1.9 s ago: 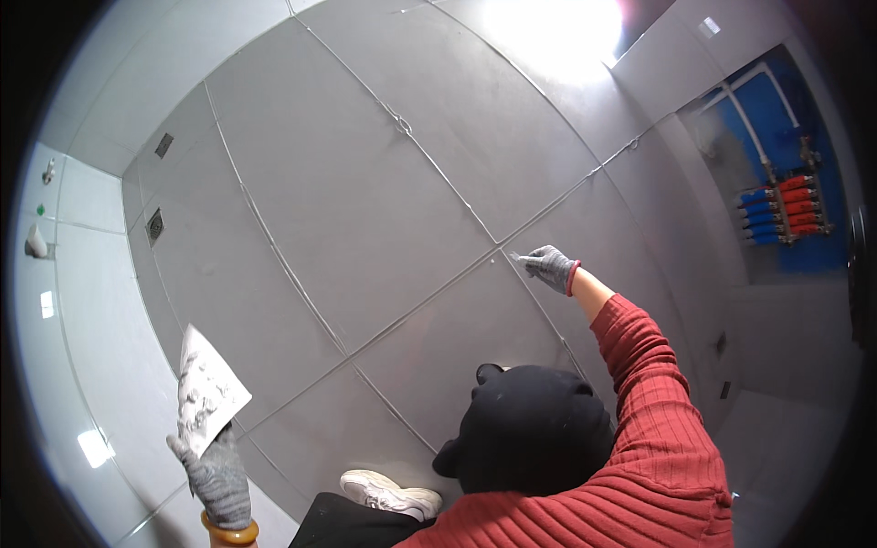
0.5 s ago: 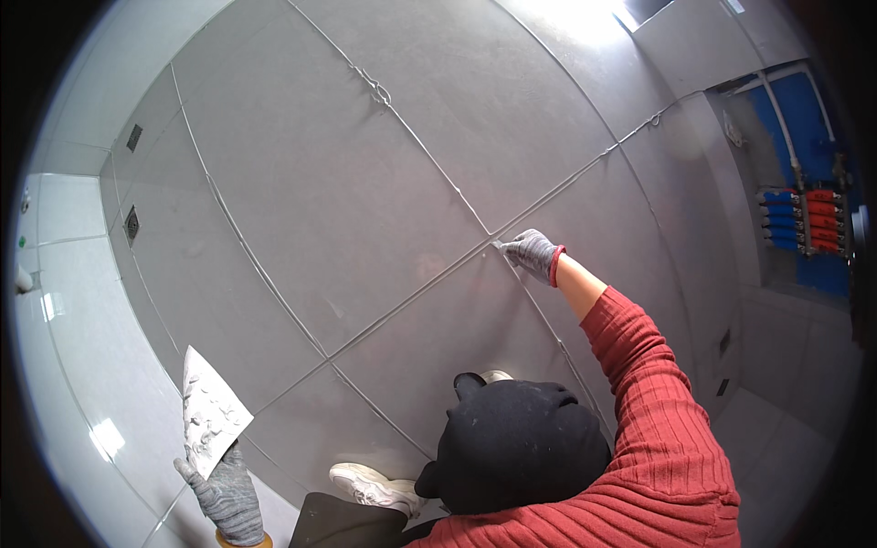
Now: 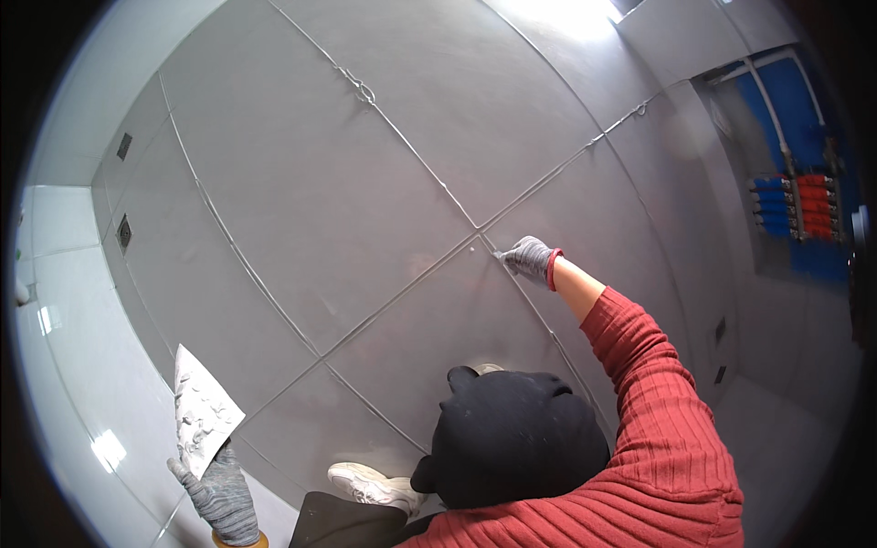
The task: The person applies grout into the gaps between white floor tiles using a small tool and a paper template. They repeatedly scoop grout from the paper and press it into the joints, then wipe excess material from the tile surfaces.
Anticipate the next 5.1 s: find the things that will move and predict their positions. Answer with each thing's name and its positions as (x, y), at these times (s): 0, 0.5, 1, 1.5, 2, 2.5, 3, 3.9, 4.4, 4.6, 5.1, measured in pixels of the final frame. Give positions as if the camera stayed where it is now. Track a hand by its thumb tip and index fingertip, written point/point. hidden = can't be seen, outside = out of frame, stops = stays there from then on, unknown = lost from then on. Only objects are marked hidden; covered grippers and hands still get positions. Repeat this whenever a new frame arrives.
grout-smeared paper sheet: (203, 410) (209, 412) (219, 415) (225, 437) (320, 547) outside outside outside hidden hidden outside
small metal grout tool: (503, 256) (528, 297) (561, 359) (576, 441) (597, 498) outside outside hidden hidden hidden hidden
right hand: (502, 263)/(515, 270) (526, 298)/(539, 311) (556, 360)/(570, 369) (580, 448)/(586, 449) (588, 508)/(589, 513) outside outside unknown

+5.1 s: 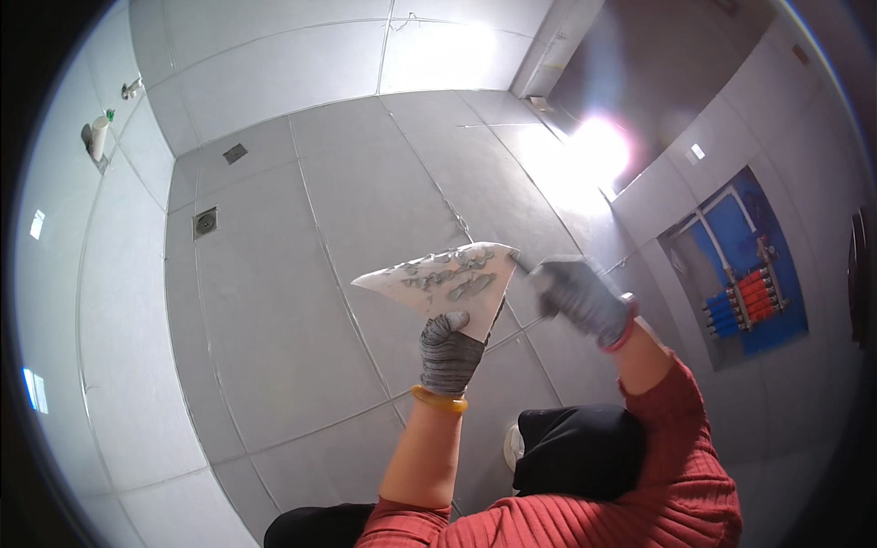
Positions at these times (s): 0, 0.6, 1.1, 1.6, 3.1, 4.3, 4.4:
grout-smeared paper sheet: (449, 281) (439, 278) (378, 268) (388, 292) (413, 291) (413, 326) (419, 322)
small metal grout tool: (529, 270) (499, 345) (498, 319) (523, 324) hidden hidden hidden
left hand: (463, 319)/(463, 274) (435, 310)/(439, 268) (397, 277)/(391, 258) (390, 307)/(377, 296) (414, 299)/(404, 286) (428, 339)/(401, 328) (432, 340)/(410, 326)
right hand: (539, 272)/(544, 295) (495, 341)/(519, 363) (512, 318)/(510, 313) (534, 314)/(533, 314) (533, 322)/(528, 322) (497, 231)/(496, 229) (492, 224)/(493, 220)

